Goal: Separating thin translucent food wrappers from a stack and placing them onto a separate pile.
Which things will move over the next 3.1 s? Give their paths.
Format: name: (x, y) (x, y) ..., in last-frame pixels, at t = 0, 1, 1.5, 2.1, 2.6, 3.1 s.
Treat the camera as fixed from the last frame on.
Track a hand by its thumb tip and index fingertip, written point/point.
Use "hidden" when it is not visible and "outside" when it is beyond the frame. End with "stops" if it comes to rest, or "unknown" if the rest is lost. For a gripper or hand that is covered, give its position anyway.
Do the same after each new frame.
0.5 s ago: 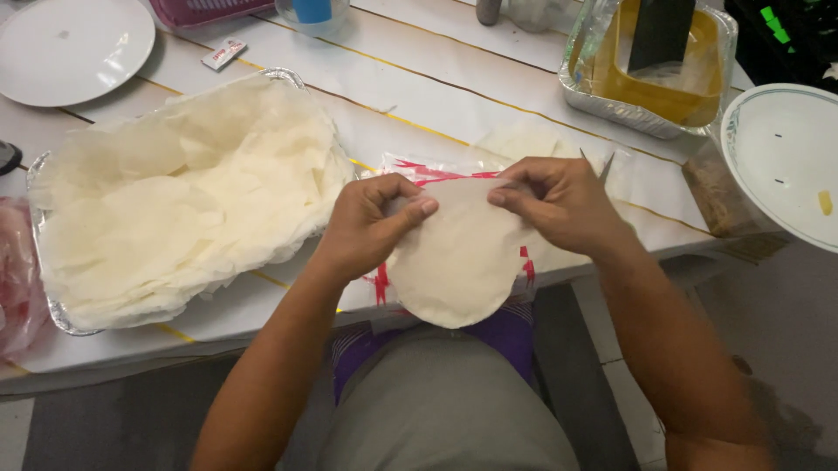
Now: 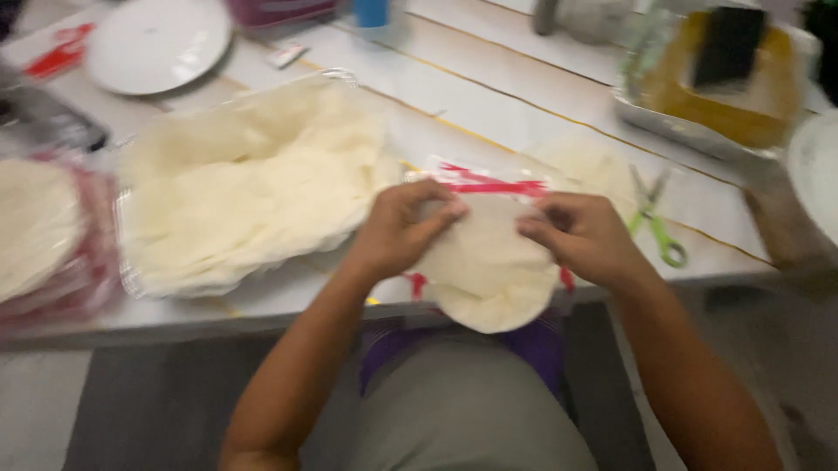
thin translucent round food wrapper: (487, 246) (243, 149) (140, 164) (216, 137) (245, 137) (269, 115)
left hand: (464, 208)/(459, 200) (194, 106)/(188, 108) (88, 99)/(81, 108) (176, 70)/(166, 82) (224, 93)/(213, 100) (255, 60)/(245, 68)
right hand: (520, 223)/(521, 223) (550, 241)/(539, 235) (538, 245)/(532, 237) (534, 249)/(531, 238) stops

